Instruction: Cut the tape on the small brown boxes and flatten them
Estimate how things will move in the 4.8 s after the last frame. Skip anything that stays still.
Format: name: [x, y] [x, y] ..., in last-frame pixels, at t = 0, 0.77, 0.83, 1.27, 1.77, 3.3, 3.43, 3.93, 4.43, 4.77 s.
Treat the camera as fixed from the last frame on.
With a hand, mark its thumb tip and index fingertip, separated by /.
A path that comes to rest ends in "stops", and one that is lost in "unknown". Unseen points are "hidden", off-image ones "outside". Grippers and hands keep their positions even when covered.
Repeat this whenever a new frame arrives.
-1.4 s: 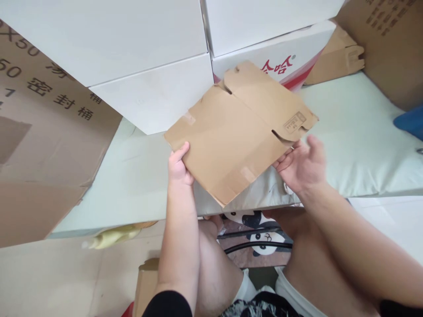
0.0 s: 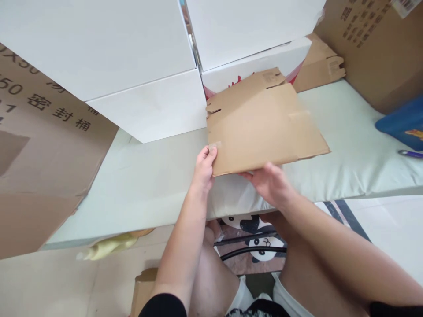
small brown cardboard box: [264, 125] [372, 79] [376, 77] [388, 58] [319, 72] stops
small brown cardboard box: hidden hidden hidden hidden hidden [39, 105] [39, 105] [95, 84] [89, 94] [58, 123]
open brown cardboard box: hidden hidden hidden hidden hidden [31, 139] [31, 139] [31, 139] [72, 136] [57, 161]
left hand: [221, 146]/[219, 148] [227, 158]/[224, 165] [226, 158]/[224, 164] [224, 158]/[217, 165] [226, 154]/[219, 162] [107, 175]/[115, 193] [106, 177]/[112, 194] [108, 179]/[111, 192] [109, 184]/[107, 196] [70, 202]/[86, 213]
right hand: [256, 163]/[255, 154] [348, 125]/[361, 129] [353, 127]/[369, 129] [353, 114]/[383, 97] unknown

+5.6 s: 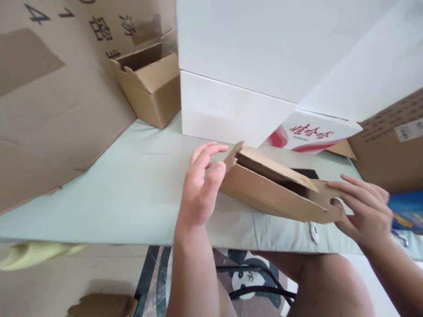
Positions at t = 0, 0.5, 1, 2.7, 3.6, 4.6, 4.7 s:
small brown cardboard box: [278, 187] [353, 199] [374, 188] [378, 193] [330, 185] [383, 241] [376, 234]
left hand: [220, 158]/[226, 151] [265, 160]/[259, 178] [276, 173]/[271, 174] [281, 195]/[288, 159] [277, 171]/[259, 151] [314, 237]/[293, 199] [307, 224]/[290, 193]
right hand: [330, 196]/[326, 201] [352, 196]/[336, 193] [344, 200]/[327, 191] [341, 206]/[353, 186] [318, 207]/[314, 186] [345, 185]/[310, 179] [359, 179]/[320, 174]

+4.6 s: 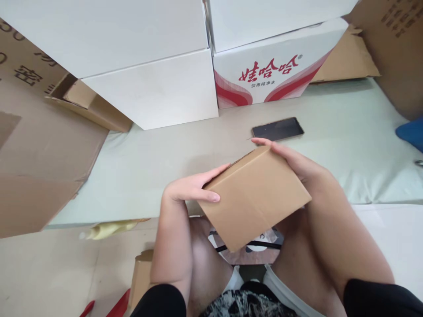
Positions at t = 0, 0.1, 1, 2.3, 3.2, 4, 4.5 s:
small brown cardboard box: [254, 198] [256, 191] [237, 139] [242, 143] [246, 142] [246, 143] [243, 143]
white utility knife: [276, 164] [276, 164] [276, 164] [282, 179] hidden [346, 109] [298, 161]
left hand: [219, 203]/[232, 166] [209, 192]/[227, 162] [210, 147]/[206, 140] [236, 157]/[233, 138] [239, 160]/[239, 139] [239, 160]/[241, 142] [240, 160]/[242, 142]
right hand: [269, 138]/[253, 140] [289, 124]/[263, 130] [250, 159]/[244, 136] [276, 161]/[284, 169] unknown

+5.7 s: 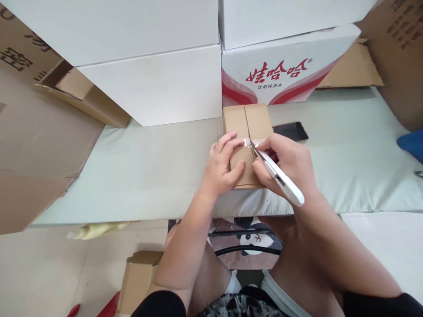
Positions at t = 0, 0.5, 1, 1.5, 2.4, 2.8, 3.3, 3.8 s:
small brown cardboard box: [249, 145] [248, 145] [249, 146] [250, 145] [242, 143] [245, 144] [238, 159] [236, 142]
white utility knife: [278, 174] [276, 175] [280, 177] [302, 180] [273, 174] hidden hidden hidden
left hand: [247, 161]/[245, 144] [246, 160]/[245, 144] [246, 160]/[245, 145] [244, 159]/[244, 144] [240, 164]/[232, 163] [237, 163]/[222, 168] [217, 156]/[205, 150] unknown
right hand: [260, 163]/[262, 158] [259, 162]/[262, 160] [261, 163]/[265, 161] [267, 164]/[270, 162] [269, 161]/[266, 161] [256, 170]/[258, 142] [272, 170]/[256, 164] [269, 150]/[276, 131]

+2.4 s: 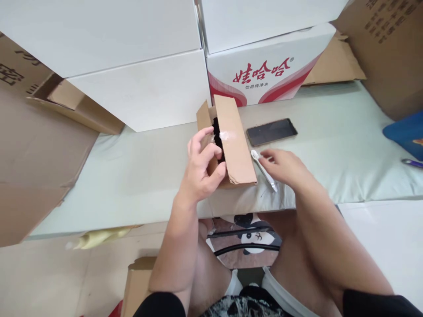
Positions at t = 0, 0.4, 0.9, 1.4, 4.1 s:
small brown cardboard box: [228, 143] [230, 144] [225, 158] [225, 142] [257, 184]
left hand: [226, 163]/[220, 163] [220, 162]/[210, 167] [206, 156]/[194, 151] unknown
right hand: [260, 159]/[258, 159] [243, 168]/[244, 141] [256, 166]/[241, 162] [256, 148]/[261, 130] [299, 126]/[277, 133]

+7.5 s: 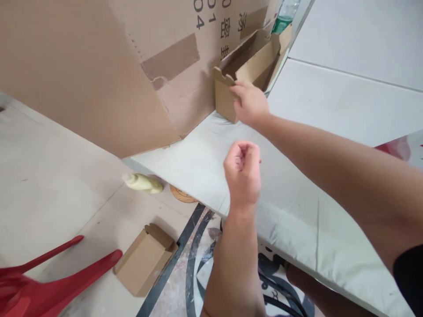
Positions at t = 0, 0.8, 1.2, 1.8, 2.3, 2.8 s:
small brown cardboard box: [254, 69] outside outside outside outside outside
left hand: [255, 145]/[256, 154] outside/[397, 158] outside/[389, 153] outside/[400, 154] outside/[401, 175] outside
right hand: [237, 105]/[228, 94] outside outside outside outside outside

